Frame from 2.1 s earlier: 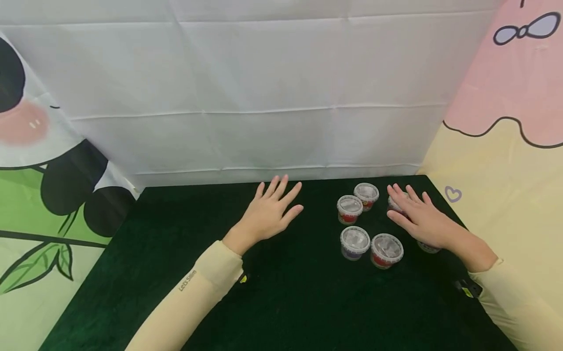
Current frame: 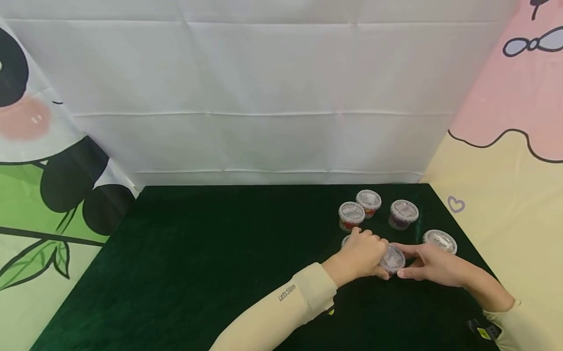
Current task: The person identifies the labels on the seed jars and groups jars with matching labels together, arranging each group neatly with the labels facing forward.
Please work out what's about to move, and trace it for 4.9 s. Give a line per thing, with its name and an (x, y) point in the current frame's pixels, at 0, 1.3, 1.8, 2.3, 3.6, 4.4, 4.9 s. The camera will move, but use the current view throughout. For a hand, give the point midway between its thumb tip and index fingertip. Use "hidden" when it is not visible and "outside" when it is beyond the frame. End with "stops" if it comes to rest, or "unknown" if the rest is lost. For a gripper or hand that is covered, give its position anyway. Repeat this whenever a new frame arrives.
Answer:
seed jar with red label: (392, 259) (392, 259) (395, 252) (372, 231) (292, 191) (287, 197) (285, 198)
left hand: (378, 261) (378, 260) (383, 249) (362, 229) (280, 177) (275, 183) (274, 183)
right hand: (385, 257) (386, 256) (390, 247) (367, 227) (293, 182) (286, 188) (285, 188)

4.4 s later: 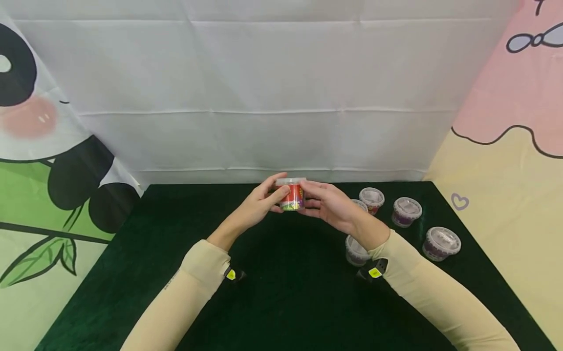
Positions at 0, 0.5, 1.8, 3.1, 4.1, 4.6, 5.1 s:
left hand: (279, 180) (277, 180) (280, 180) (272, 173) (270, 174) (269, 177) (268, 178)

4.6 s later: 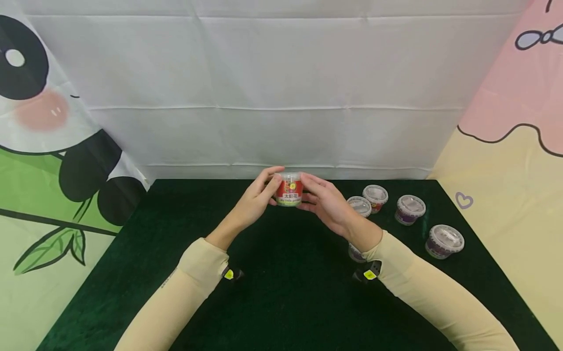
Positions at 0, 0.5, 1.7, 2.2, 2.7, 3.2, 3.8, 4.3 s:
seed jar with red label: (289, 189) (286, 190) (262, 181) (245, 182) (242, 189) (241, 193) stops
left hand: (274, 173) (273, 174) (248, 165) (231, 169) (226, 178) (226, 182) (225, 188) (225, 188)
right hand: (291, 176) (289, 178) (264, 169) (247, 174) (241, 184) (242, 187) stops

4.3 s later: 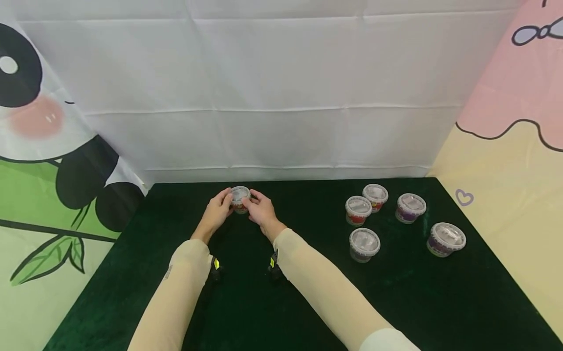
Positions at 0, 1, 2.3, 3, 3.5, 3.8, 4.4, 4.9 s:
left hand: (224, 191) (222, 187) (340, 233) (349, 244) (349, 245) (350, 245) (350, 245) (343, 235)
right hand: (240, 193) (243, 194) (367, 228) (363, 240) (362, 240) (361, 240) (362, 239) (353, 231)

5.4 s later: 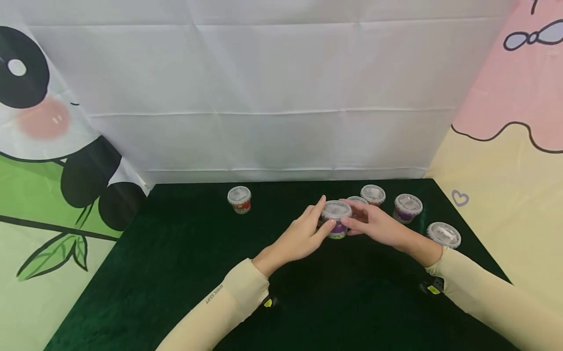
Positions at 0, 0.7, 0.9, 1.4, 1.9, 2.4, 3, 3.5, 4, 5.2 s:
seed jar with purple label: (336, 219) (299, 192) (296, 194) (294, 194) (295, 197) (298, 200) (291, 198) stops
left hand: (321, 209) (283, 177) (281, 178) (278, 181) (280, 182) (285, 187) (280, 185) (277, 184) stops
right hand: (333, 210) (302, 182) (299, 184) (296, 184) (296, 186) (300, 185) (295, 185) (292, 189) (292, 188) (297, 184)

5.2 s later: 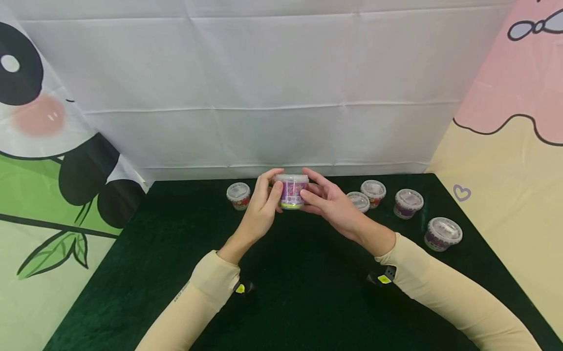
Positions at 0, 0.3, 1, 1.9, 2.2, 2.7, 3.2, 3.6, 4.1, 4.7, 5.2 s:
seed jar with purple label: (292, 191) (292, 192) (291, 194) (287, 197) (281, 196) (262, 210) (238, 225) (231, 233) stops
left hand: (274, 178) (274, 179) (273, 181) (271, 189) (265, 189) (246, 206) (222, 223) (214, 229) stops
right hand: (296, 180) (294, 182) (294, 181) (289, 181) (283, 180) (263, 197) (238, 215) (229, 222) (227, 226) stops

